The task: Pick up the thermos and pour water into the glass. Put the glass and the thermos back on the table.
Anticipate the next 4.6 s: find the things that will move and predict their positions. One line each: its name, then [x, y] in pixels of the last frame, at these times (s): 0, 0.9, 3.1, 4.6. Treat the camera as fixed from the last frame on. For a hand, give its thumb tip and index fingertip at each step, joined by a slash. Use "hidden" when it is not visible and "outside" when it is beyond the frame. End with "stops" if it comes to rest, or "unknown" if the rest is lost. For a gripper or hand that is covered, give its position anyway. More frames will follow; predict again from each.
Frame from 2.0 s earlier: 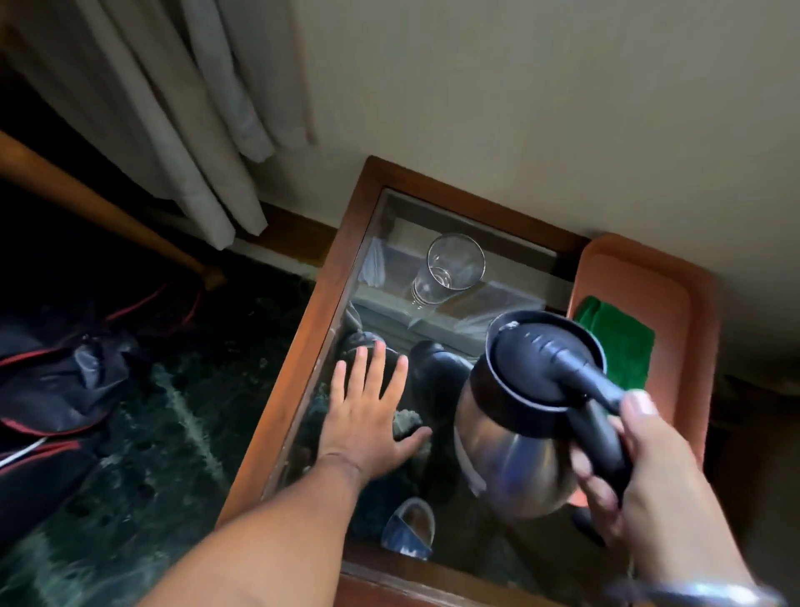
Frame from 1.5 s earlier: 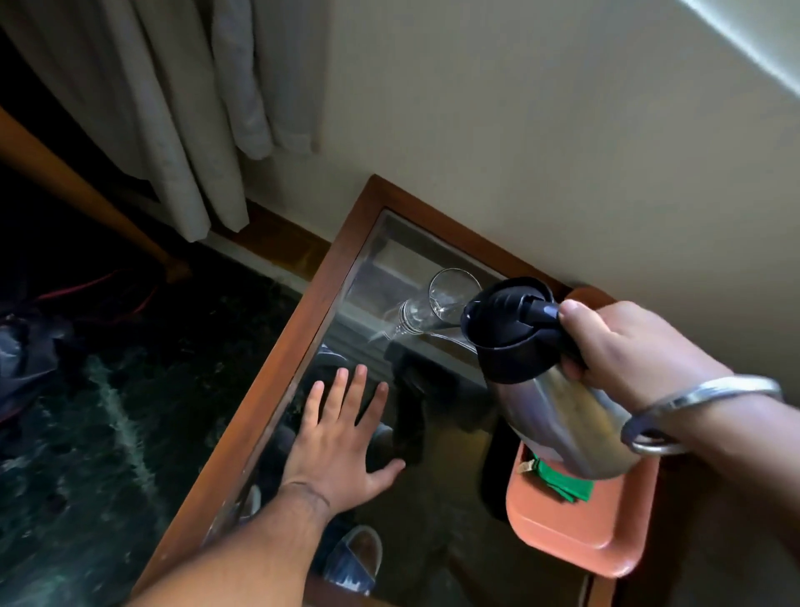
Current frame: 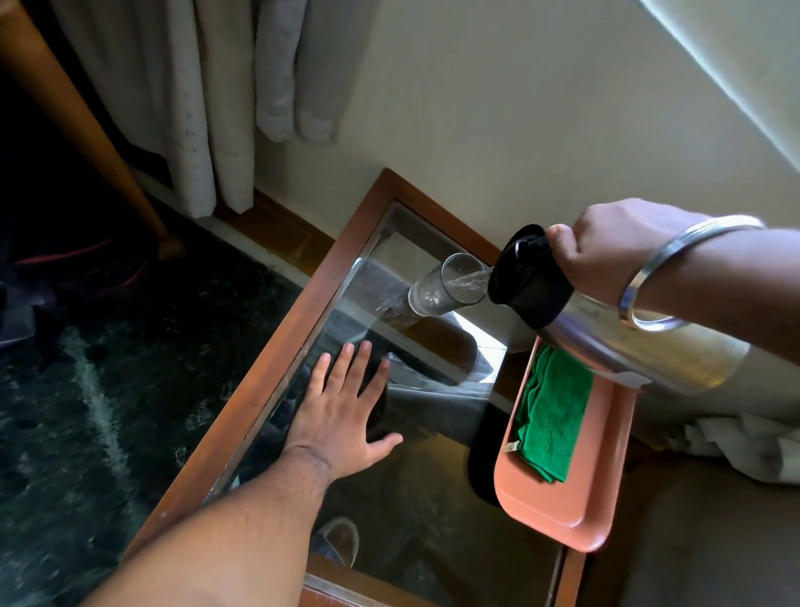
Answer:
steel thermos with black lid: [612, 319] [642, 309] [570, 316] [395, 482]
clear drinking glass: [448, 285] [448, 285] [448, 285] [367, 388]
left hand: [401, 434]/[383, 353] [401, 436]/[382, 353] [401, 435]/[384, 356] [403, 457]/[410, 377]
right hand: [549, 220]/[599, 262] [553, 204]/[585, 244] [518, 219]/[560, 265] outside

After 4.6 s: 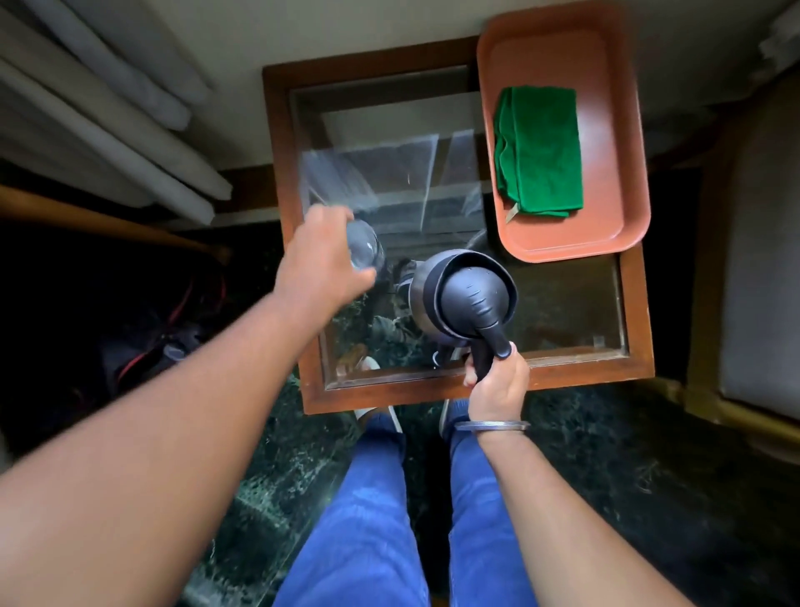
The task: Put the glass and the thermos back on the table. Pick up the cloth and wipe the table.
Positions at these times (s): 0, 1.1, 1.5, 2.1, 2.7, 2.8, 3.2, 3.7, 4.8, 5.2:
clear drinking glass: [360, 248] [378, 325] stops
green cloth: [540, 150] [537, 157] [537, 161] [420, 160] [396, 180] [393, 139] [392, 139] [419, 132] [420, 181] [420, 189]
left hand: [376, 271]/[350, 219] [366, 206]/[335, 151] [367, 211]/[338, 156] [356, 229]/[311, 177] [356, 230]/[309, 177] stops
right hand: [498, 347]/[475, 358] [506, 130]/[539, 87] [523, 120]/[528, 107] [396, 161]/[401, 120] [399, 205]/[382, 174] [376, 154]/[367, 106] [370, 157]/[356, 110] [382, 150]/[387, 104] [401, 196]/[376, 169] [399, 210]/[368, 185]

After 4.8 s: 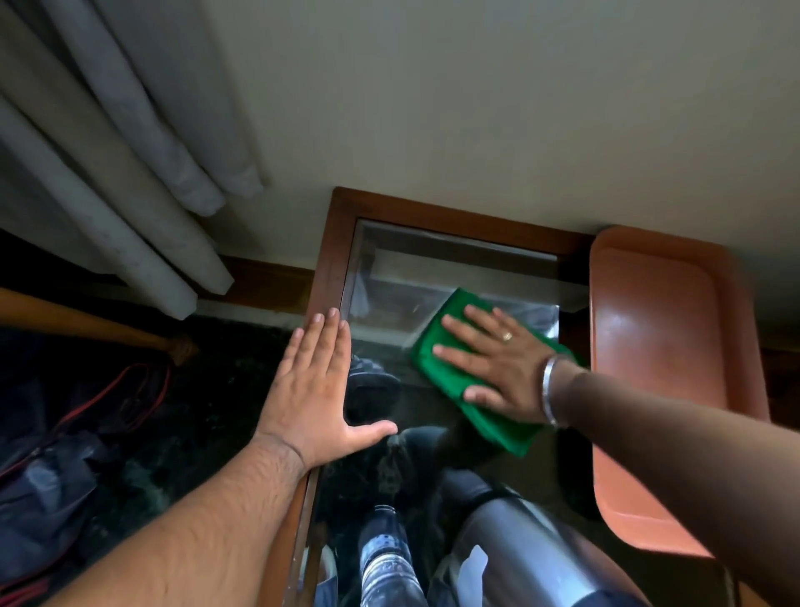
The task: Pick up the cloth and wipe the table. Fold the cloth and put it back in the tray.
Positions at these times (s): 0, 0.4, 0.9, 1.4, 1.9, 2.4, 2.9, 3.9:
green cloth: [488, 369] [486, 382] [493, 346] [499, 295] [502, 283] [456, 410] [541, 391] [641, 391]
left hand: [397, 422]/[341, 323] [397, 422]/[342, 322] [397, 421]/[342, 321] [396, 422]/[341, 323] [396, 425]/[341, 326] [420, 385]/[384, 309] [522, 324]/[524, 306] [621, 395]/[626, 334]
right hand: [466, 389]/[439, 341] [458, 407]/[424, 359] [474, 365]/[454, 301] [475, 301]/[463, 252] [468, 287]/[479, 229] [477, 400]/[472, 338] [571, 412]/[589, 408] [638, 416]/[646, 368]

